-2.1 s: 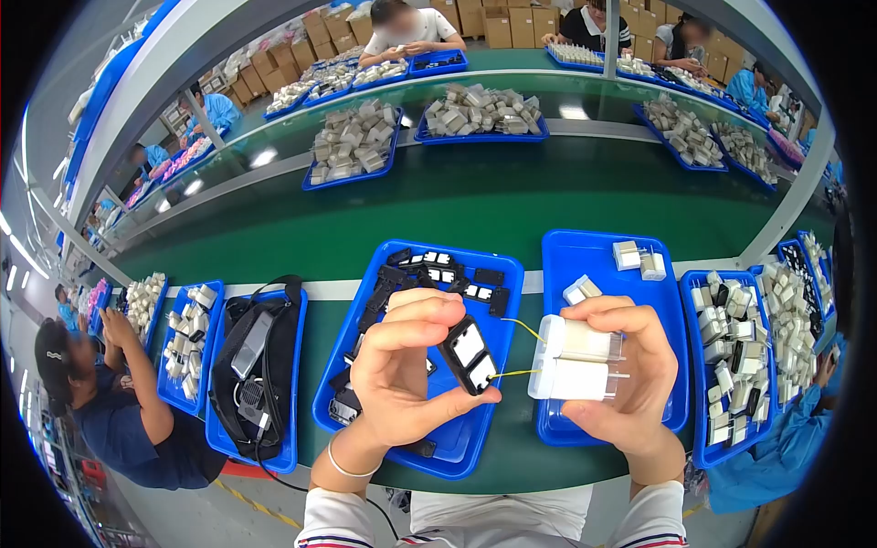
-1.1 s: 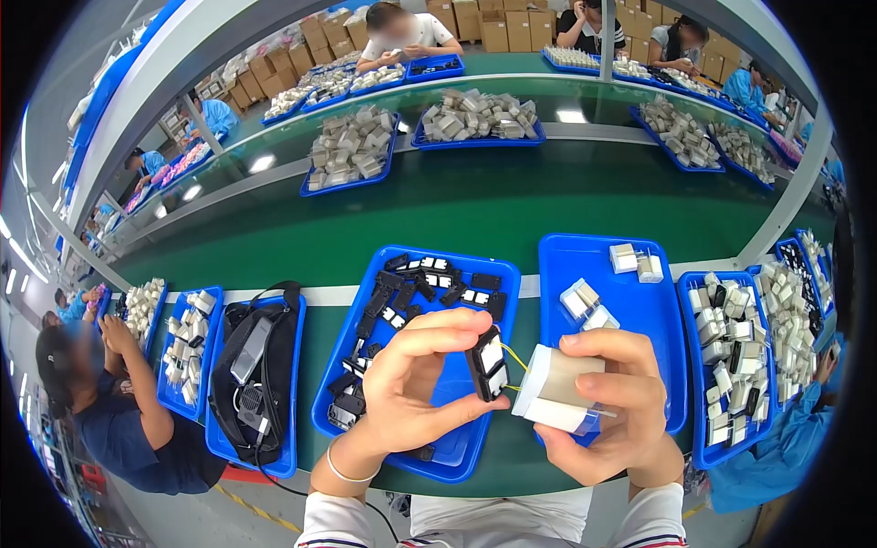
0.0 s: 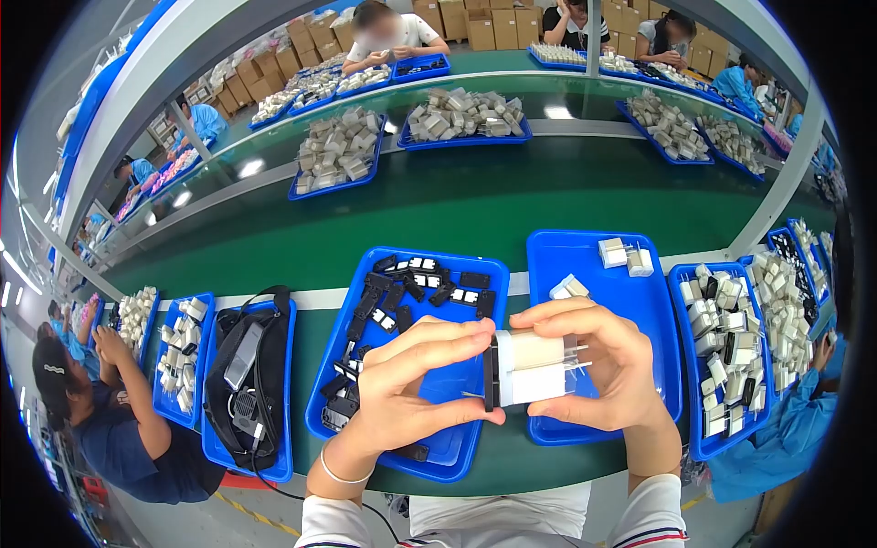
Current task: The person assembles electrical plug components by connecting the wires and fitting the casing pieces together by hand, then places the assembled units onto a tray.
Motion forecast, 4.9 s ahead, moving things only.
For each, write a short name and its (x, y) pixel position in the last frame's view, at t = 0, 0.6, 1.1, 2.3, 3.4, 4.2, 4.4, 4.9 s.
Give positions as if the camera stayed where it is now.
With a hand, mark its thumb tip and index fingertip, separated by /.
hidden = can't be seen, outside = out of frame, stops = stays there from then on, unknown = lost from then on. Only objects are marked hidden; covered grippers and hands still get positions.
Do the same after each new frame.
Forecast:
white and beige plug housing with yellow wires: (532, 367) (523, 366) (530, 358) (521, 336) (527, 370) (746, 313) hidden hidden
black plug cover with white inserts: (492, 373) (485, 370) (491, 363) (483, 335) (491, 386) hidden hidden hidden
left hand: (494, 416)/(487, 335) (491, 409)/(485, 332) (501, 404)/(491, 320) (484, 359)/(462, 303) (498, 401)/(491, 326) (445, 369)/(434, 311) (446, 376)/(432, 326) (431, 374)/(420, 330)
right hand: (533, 407)/(537, 330) (523, 408)/(526, 325) (524, 394)/(527, 315) (533, 347)/(538, 306) (540, 361)/(528, 329) (739, 323)/(748, 310) (709, 305)/(717, 288) (600, 337)/(578, 312)

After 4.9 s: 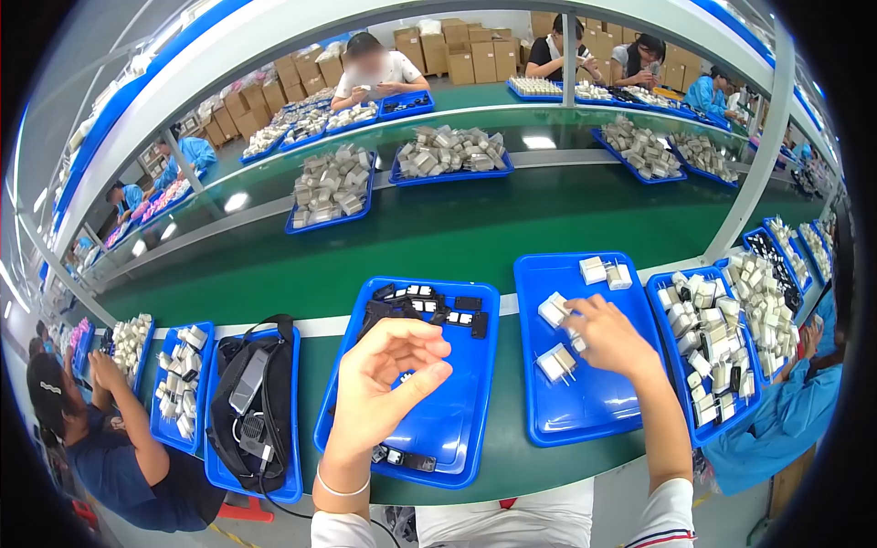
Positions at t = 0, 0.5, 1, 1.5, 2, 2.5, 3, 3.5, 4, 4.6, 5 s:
white and beige plug housing with yellow wires: (577, 329) (525, 340) (513, 321) (505, 318) (540, 297) (540, 305) (541, 299) (532, 334) (546, 319) (535, 332) (535, 329)
black plug cover with white inserts: (407, 378) (407, 378) (407, 378) (407, 378) (407, 378) (433, 370) (458, 348) (518, 361) (472, 340) (462, 352) (465, 358)
left hand: (447, 370)/(436, 332) (485, 373)/(481, 323) (434, 336)/(433, 331) (476, 360)/(467, 348) (419, 330)/(411, 330) (412, 371)/(414, 359) (461, 357)/(454, 338) (513, 396)/(506, 337) (486, 377)/(450, 310) (488, 386)/(443, 324) (490, 389)/(449, 333)
right hand: (586, 343)/(564, 322) (573, 364)/(524, 288) (549, 367)/(533, 289) (531, 373)/(535, 294) (591, 329)/(577, 255) (592, 333)/(570, 259) (598, 293)/(550, 272) (607, 300)/(550, 307) (618, 338)/(592, 264) (574, 386)/(577, 297) (570, 361)/(562, 297)

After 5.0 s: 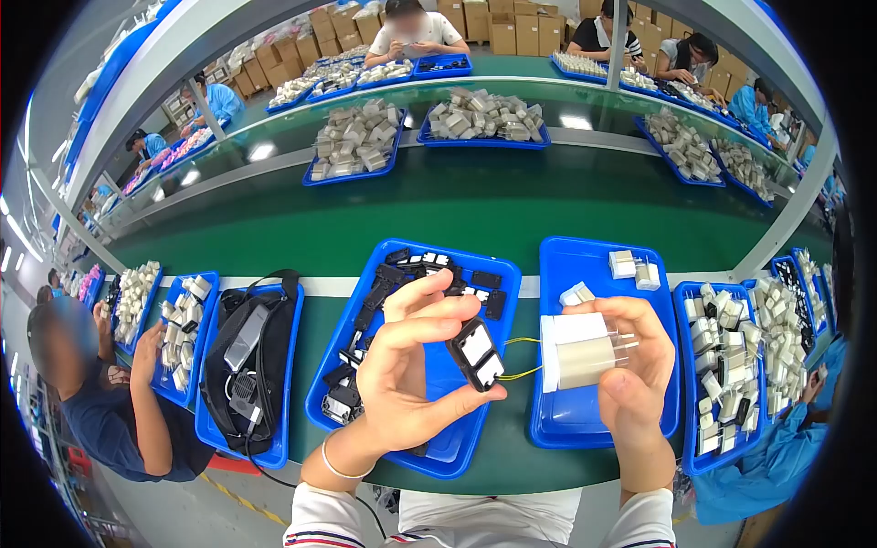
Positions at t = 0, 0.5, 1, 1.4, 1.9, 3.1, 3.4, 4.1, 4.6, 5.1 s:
white and beige plug housing with yellow wires: (577, 351) (578, 353) (562, 393) (562, 395) (561, 395) (549, 375) (549, 380) (547, 359) (527, 334) (523, 335)
black plug cover with white inserts: (477, 353) (483, 354) (494, 359) (495, 362) (496, 363) (510, 376) (513, 384) (515, 360) (494, 325) (490, 327)
left hand: (500, 394)/(462, 327) (502, 393)/(471, 327) (504, 402)/(486, 316) (505, 405)/(492, 319) (506, 404)/(491, 319) (508, 423)/(510, 332) (506, 428)/(514, 346) (516, 412)/(514, 314) (502, 355)/(491, 306) (502, 355)/(487, 310)
right hand: (597, 379)/(599, 298) (585, 399)/(614, 306) (552, 442)/(615, 374) (553, 444)/(614, 374) (554, 443)/(614, 373) (563, 419)/(577, 334) (561, 422)/(575, 340) (560, 405)/(577, 317) (541, 382)/(553, 316) (536, 368)/(554, 315)

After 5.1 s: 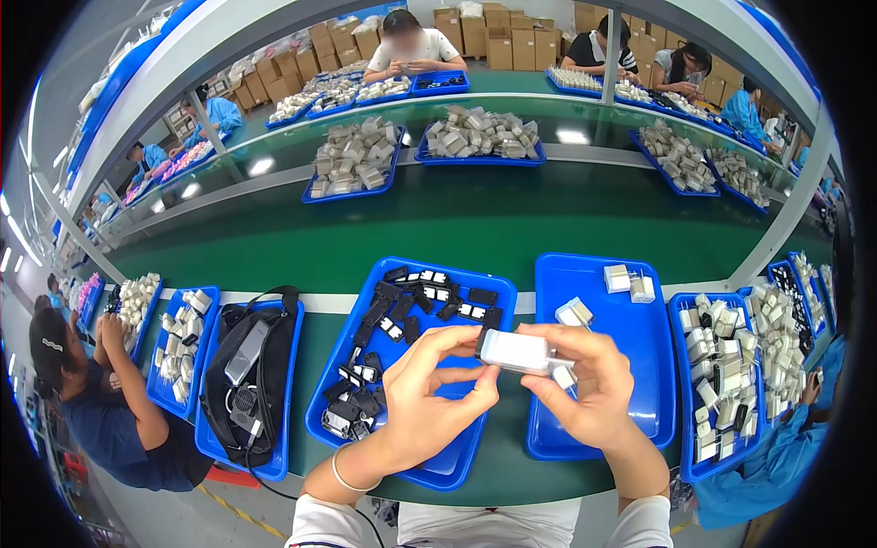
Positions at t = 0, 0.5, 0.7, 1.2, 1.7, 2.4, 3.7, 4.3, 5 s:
white and beige plug housing with yellow wires: (515, 351) (547, 340) (542, 355) (532, 350) (524, 349) (523, 345) hidden hidden hidden
black plug cover with white inserts: (482, 344) (515, 346) (508, 365) (498, 355) (489, 340) (489, 328) hidden hidden hidden
left hand: (496, 370)/(481, 327) (510, 399)/(519, 334) (490, 394)/(500, 340) (494, 372)/(488, 329) (478, 350)/(485, 309) (479, 364)/(482, 338) (413, 370)/(412, 353) (429, 369)/(428, 352) (420, 356)/(421, 341)
right hand: (528, 382)/(545, 331) (554, 367)/(571, 307) (551, 378)/(561, 315) (538, 378)/(556, 315) (534, 368)/(553, 333) (516, 394)/(559, 349) outside outside outside/(451, 547)

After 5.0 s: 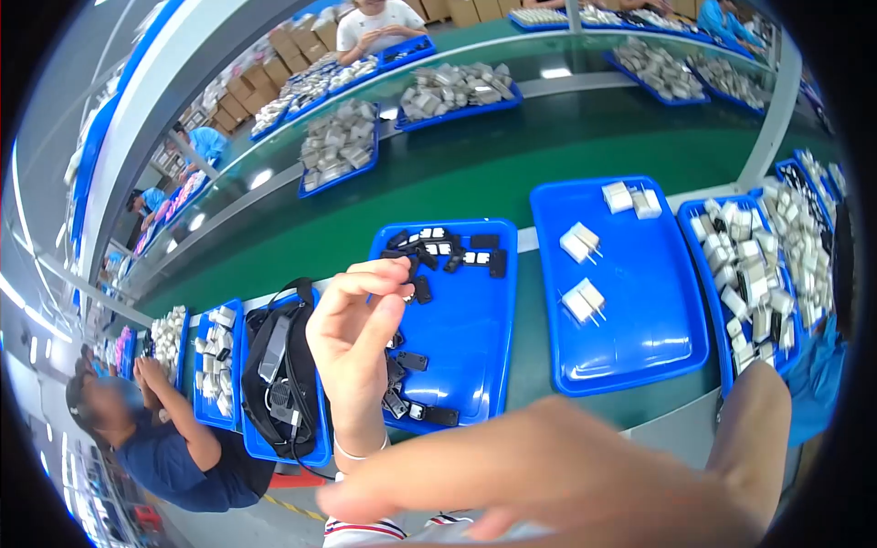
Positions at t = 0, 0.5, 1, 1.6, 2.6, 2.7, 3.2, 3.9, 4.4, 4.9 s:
white and beige plug housing with yellow wires: (582, 300) (582, 300) (582, 300) (573, 301) (526, 308) (526, 303) (517, 285) (516, 292) (521, 322) (516, 309)
left hand: (397, 300)/(392, 283) (393, 300)/(396, 279) (385, 299)/(389, 279) (420, 296)/(413, 282) (494, 352)/(493, 338) (490, 340)/(488, 330) (467, 313)/(471, 289) (466, 322)/(458, 319) (500, 354)/(500, 275) (464, 328)/(457, 314)
right hand: (482, 495)/(433, 490) (488, 475)/(444, 470) (471, 490)/(428, 485) (577, 319)/(580, 274) (539, 341)/(503, 276) (537, 338)/(503, 268) (530, 317)/(515, 234) (533, 319)/(516, 234) (542, 353)/(522, 265) (538, 335)/(529, 259)

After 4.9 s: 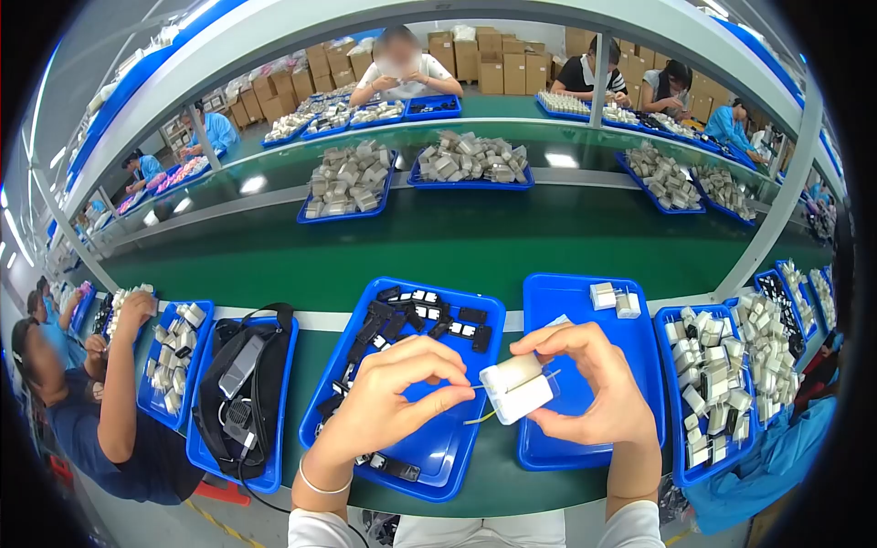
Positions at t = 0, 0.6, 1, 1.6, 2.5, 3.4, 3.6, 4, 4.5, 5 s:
white and beige plug housing with yellow wires: (517, 388) (525, 377) (532, 332) (596, 311) (590, 355) (544, 373) (541, 375) (546, 370) (536, 380) (527, 374)
black plug cover with white inserts: (381, 342) hidden hidden (402, 356) (449, 372) (449, 367) (449, 367) (466, 372) (476, 376) (481, 368)
left hand: (464, 397)/(461, 384) (435, 373)/(430, 370) (421, 336)/(416, 327) (406, 361)/(408, 339) (465, 414)/(427, 357) (463, 398)/(424, 339) (463, 398)/(424, 339) (474, 404)/(450, 348) (481, 410)/(467, 340) (486, 407)/(474, 337)
right hand: (531, 412)/(541, 349) (536, 404)/(564, 344) (542, 361)/(563, 311) (601, 341)/(620, 280) (579, 404)/(606, 338) (531, 414)/(559, 363) (529, 416)/(557, 365) (539, 407)/(555, 362) (536, 412)/(538, 388) (529, 412)/(529, 368)

